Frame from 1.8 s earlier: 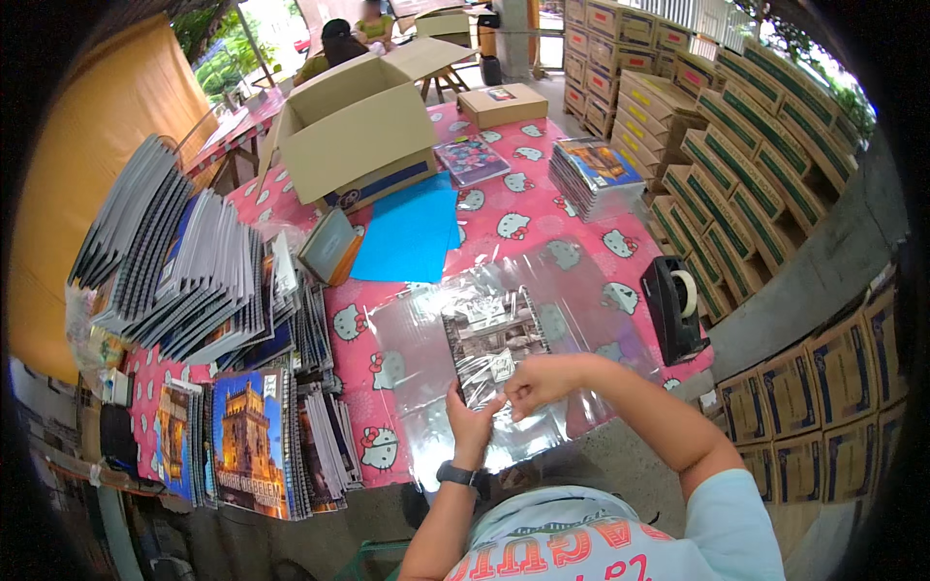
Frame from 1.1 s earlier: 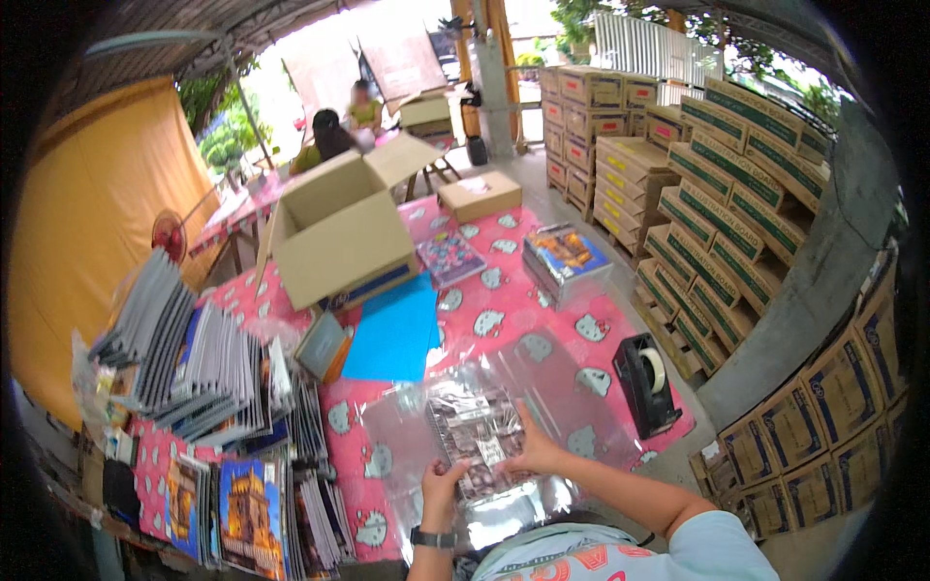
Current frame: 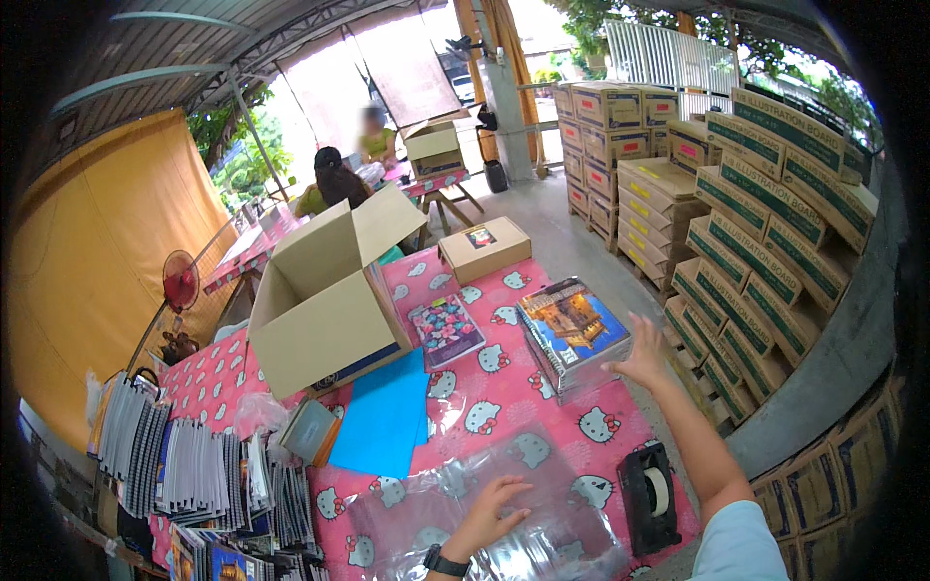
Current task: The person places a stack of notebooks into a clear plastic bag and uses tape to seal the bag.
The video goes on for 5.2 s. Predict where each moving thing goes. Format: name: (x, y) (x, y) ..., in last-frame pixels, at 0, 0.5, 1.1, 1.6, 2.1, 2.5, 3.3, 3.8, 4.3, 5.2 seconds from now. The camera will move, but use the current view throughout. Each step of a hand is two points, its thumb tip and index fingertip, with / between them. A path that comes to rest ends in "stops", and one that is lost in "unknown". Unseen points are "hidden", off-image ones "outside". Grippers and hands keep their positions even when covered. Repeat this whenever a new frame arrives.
stack of spiral notebooks: (237, 566) (237, 566) (237, 566) outside outside (439, 574) (459, 579) (458, 563) (471, 542) (475, 530)
left hand: (530, 511)/(530, 484) (530, 542)/(532, 511) outside outside outside outside/(405, 564) outside/(399, 555) (456, 580)/(424, 550) (449, 535)/(450, 531) (438, 522)/(433, 523)
right hand: (610, 362)/(634, 313) (594, 351)/(593, 316) (438, 511)/(419, 492) outside outside/(251, 572) outside/(473, 543) outside/(498, 542) (482, 580)/(498, 528) (551, 526)/(566, 488) (574, 518)/(583, 504)

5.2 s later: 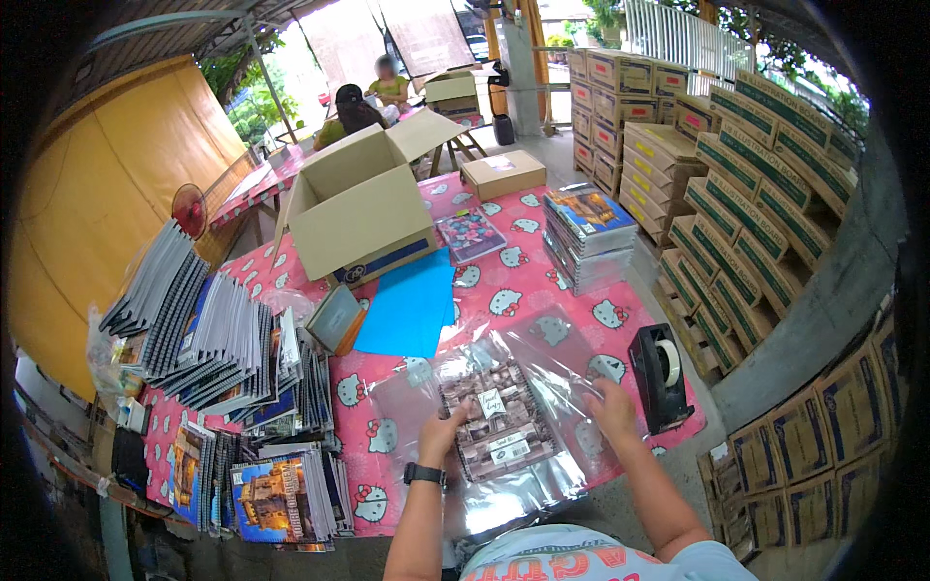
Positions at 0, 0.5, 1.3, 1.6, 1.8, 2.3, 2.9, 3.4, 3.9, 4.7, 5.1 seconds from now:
stack of spiral notebooks: (496, 418) (501, 414) (495, 419) (495, 418) (498, 417) (484, 421) (493, 421) (490, 421) (522, 411) (496, 414) (496, 418)
clear plastic wrapping sheet: (491, 431) (498, 425) (485, 430) (471, 434) stops
left hand: (463, 404)/(453, 413) (467, 419)/(463, 409) (484, 405)/(433, 387) (502, 435)/(441, 416) (501, 436)/(448, 415) (475, 430)/(444, 418) (451, 429)/(449, 425) (449, 430)/(451, 430) (486, 417)/(480, 418) (458, 421)/(456, 422) (460, 421)/(459, 422)
right hand: (592, 402)/(599, 390) (598, 429)/(613, 408) (510, 502)/(480, 483) (537, 408)/(542, 391) (535, 417)/(541, 400) (511, 429)/(528, 397) (515, 429)/(524, 398) (514, 431)/(529, 393) (550, 416)/(555, 394) (526, 417)/(534, 390) (504, 430)/(499, 399)

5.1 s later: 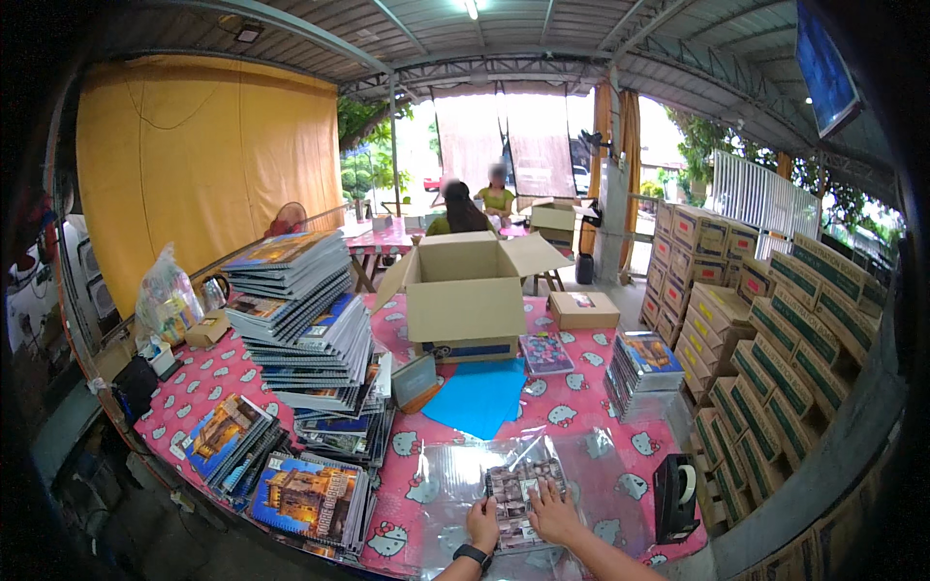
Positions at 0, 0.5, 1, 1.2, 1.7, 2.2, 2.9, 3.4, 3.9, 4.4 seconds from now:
clear plastic wrapping sheet: (509, 504) (509, 504) (505, 505) (509, 500) (533, 488) (532, 490) (532, 477) (537, 484) (551, 494) (546, 495)
left hand: (492, 497)/(488, 500) (492, 502)/(488, 505) (436, 507)/(423, 504) (431, 521)/(428, 511) (518, 528)/(512, 504) (504, 520)/(504, 495) (504, 517)/(502, 489) (533, 515)/(532, 479) stops
right hand: (529, 514)/(533, 488) (526, 520)/(534, 490) (529, 518)/(536, 487) (518, 515)/(520, 499) (521, 498)/(525, 495) (532, 505)/(525, 502) (526, 531)/(528, 482) (518, 534)/(539, 474) (693, 512)/(708, 502) (628, 543)/(628, 540)

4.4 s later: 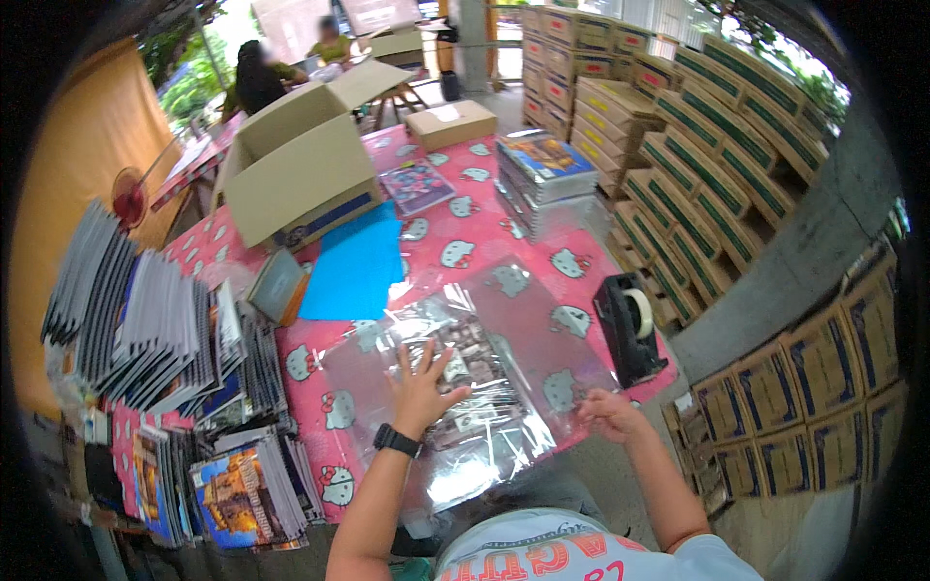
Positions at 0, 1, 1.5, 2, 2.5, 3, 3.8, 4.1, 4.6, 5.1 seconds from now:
stack of spiral notebooks: (461, 383) (459, 381) (436, 344) (444, 384) (436, 392) (419, 411) (408, 416) (414, 412) (414, 421) (406, 429)
clear plastic wrapping sheet: (465, 392) (459, 381) (436, 338) (445, 383) (437, 391) (420, 404) (411, 414) (416, 410) (416, 416) (409, 423)
left hand: (470, 395)/(448, 352) (412, 424)/(412, 408) (435, 382)/(386, 344) (401, 398)/(395, 382) (418, 434)/(379, 398) (372, 404)/(378, 404) (315, 439)/(324, 405) (361, 426)/(352, 402) (392, 460)/(362, 432) (392, 473)/(375, 450)
right hand: (591, 398)/(590, 392) (529, 397)/(512, 358) (479, 366)/(478, 296) (490, 364)/(496, 319) (479, 406)/(470, 341) (450, 387)/(444, 380) (486, 415)/(470, 342) (487, 435)/(476, 354) (490, 428)/(470, 381) (454, 393)/(445, 366)

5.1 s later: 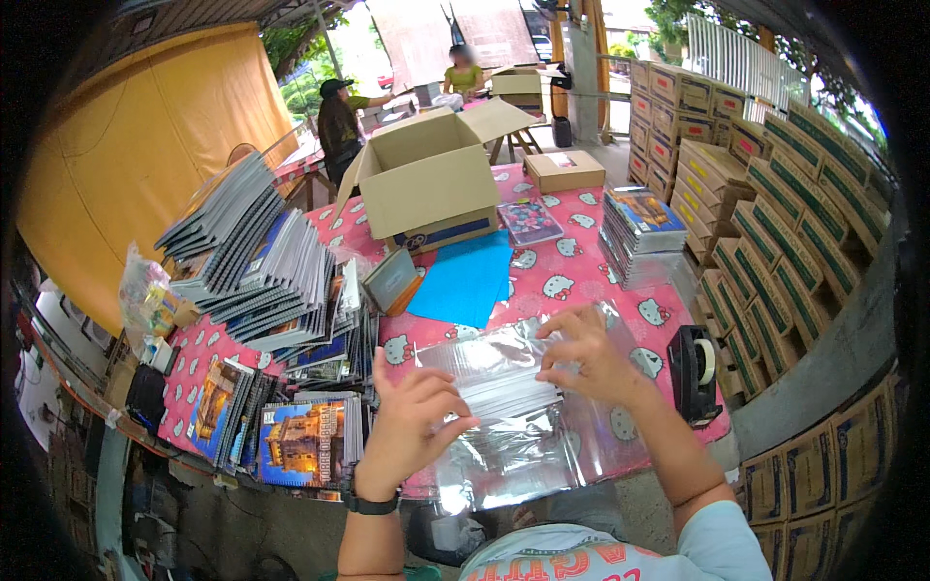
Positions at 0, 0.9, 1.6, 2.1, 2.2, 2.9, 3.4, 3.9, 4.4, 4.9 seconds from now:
left hand: (476, 438)/(470, 413) (525, 451)/(515, 397) (448, 440)/(450, 427) (479, 472)/(484, 411) (482, 466)/(489, 404) (489, 473)/(510, 412) (480, 476)/(506, 415) (478, 475)/(506, 414) (487, 471)/(514, 413) (484, 394)/(480, 376)
right hand: (544, 385)/(542, 360) (538, 441)/(515, 406) (572, 423)/(533, 407) (565, 434)/(514, 414) (568, 434)/(514, 414) (561, 445)/(509, 425) (715, 399)/(716, 402) (695, 434)/(693, 439) (493, 400)/(526, 389) (518, 368)/(522, 355)

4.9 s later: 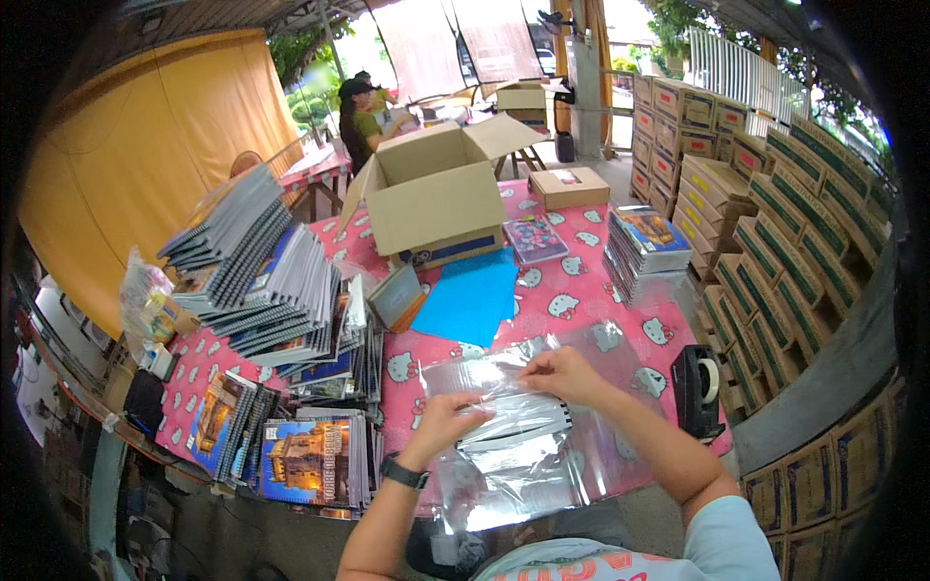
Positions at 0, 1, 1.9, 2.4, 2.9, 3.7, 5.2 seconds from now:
clear plastic wrapping sheet: (506, 413) (513, 435) (516, 431) (510, 420) (510, 416) (506, 426) (511, 431)
left hand: (490, 415)/(486, 397) (507, 442)/(502, 432) (512, 435)/(499, 412) (494, 409)/(490, 404) (493, 409)/(491, 404) (499, 450)/(496, 405) (495, 448)/(514, 421)
right hand: (525, 390)/(528, 376) (534, 448)/(532, 422) (528, 435)/(528, 410) (521, 405)/(525, 395) (517, 376)/(514, 364) (536, 442)/(521, 417) (538, 459)/(533, 468)

